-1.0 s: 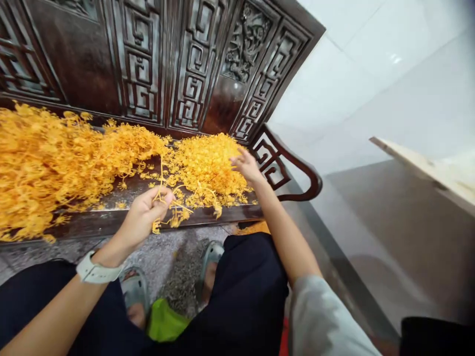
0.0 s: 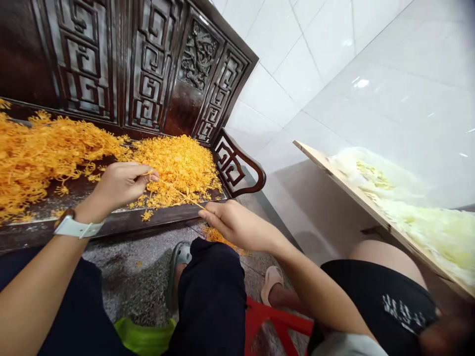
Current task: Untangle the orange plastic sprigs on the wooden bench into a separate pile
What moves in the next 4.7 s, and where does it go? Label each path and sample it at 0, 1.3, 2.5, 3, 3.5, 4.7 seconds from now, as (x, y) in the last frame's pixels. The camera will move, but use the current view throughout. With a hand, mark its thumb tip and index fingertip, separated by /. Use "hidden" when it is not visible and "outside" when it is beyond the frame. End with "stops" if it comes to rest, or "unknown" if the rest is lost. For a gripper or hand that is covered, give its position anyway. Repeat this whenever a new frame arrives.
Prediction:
orange plastic sprig: hidden (91, 126) (103, 164) (116, 164) (137, 151) (138, 170)
left hand: (153, 177)/(158, 180) (102, 130)/(100, 138) (105, 149)/(104, 155) (117, 153)/(116, 155) (148, 149)/(145, 157) (130, 153)/(126, 155)
right hand: (201, 209)/(219, 220) (113, 344)/outside (133, 186)/(130, 198) (167, 177)/(144, 178) (155, 172)/(143, 181) (168, 195)/(162, 198)

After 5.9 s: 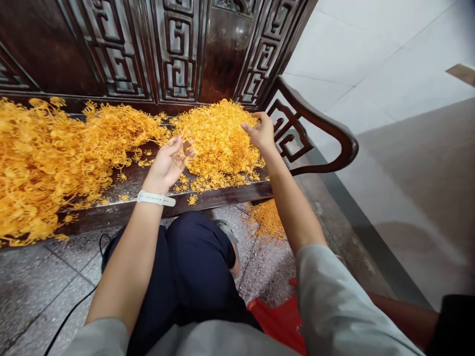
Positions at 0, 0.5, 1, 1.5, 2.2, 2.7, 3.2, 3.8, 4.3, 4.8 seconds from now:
orange plastic sprig: (186, 153) (193, 152) (191, 159) (174, 148) (172, 145) (164, 133) (159, 137) (154, 150) (168, 140) (291, 214)
left hand: (182, 141)/(180, 141) (190, 143)/(185, 139) (196, 146)/(195, 148) (178, 142)/(173, 143) (178, 137)/(177, 141) (173, 147)/(166, 143) (161, 139)/(153, 142) (158, 149)/(150, 149) (171, 145)/(168, 149) (260, 220)/(251, 196)
right hand: (243, 124)/(250, 120) (233, 119)/(229, 134) (195, 156)/(200, 166) (194, 179)/(199, 191) (209, 149)/(216, 138) (181, 196)/(181, 207) unknown

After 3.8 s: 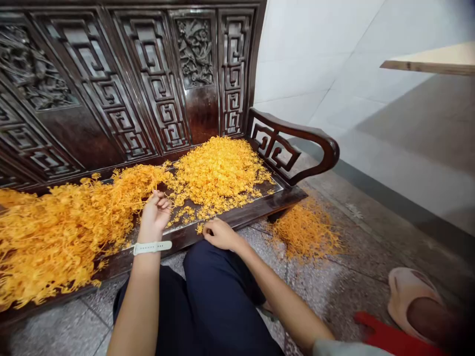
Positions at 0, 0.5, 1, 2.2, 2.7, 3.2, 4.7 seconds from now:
orange plastic sprig: (160, 190) (169, 180) (273, 219) hidden hidden hidden hidden
left hand: (163, 189)/(156, 190) (172, 183)/(169, 187) (243, 229)/(236, 210) (228, 282)/(223, 275) (222, 266)/(218, 262) (237, 263)/(235, 262) (192, 182)/(193, 175)
right hand: (208, 230)/(206, 232) (208, 229)/(210, 212) (254, 235)/(245, 235) unknown

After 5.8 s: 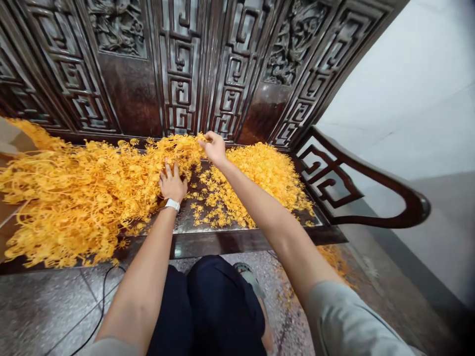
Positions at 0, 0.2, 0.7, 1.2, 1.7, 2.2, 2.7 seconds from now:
orange plastic sprig: (194, 146) (194, 143) (186, 163) (166, 154) (172, 154) (191, 151) (224, 140)
left hand: (187, 178)/(175, 162) (188, 177)/(175, 162) (174, 168)/(167, 155) (181, 172)/(167, 158) (187, 175)/(173, 160) (175, 166)/(172, 168) (173, 170)/(170, 163)
right hand: (199, 142)/(205, 144) (196, 140)/(202, 142) (190, 171)/(189, 171) (170, 154)/(172, 156) (180, 164)/(189, 163) (198, 164)/(205, 163) (228, 152)/(234, 156)

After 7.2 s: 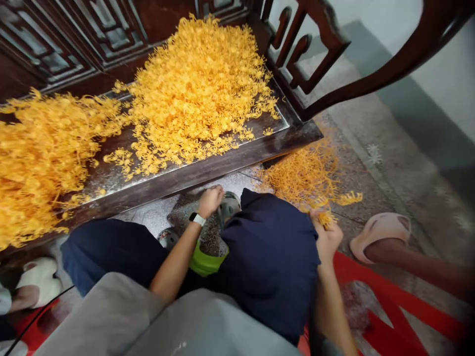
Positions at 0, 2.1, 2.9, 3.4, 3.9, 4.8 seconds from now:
orange plastic sprig: hidden (83, 187) (85, 210) (112, 185) (99, 179) (105, 180)

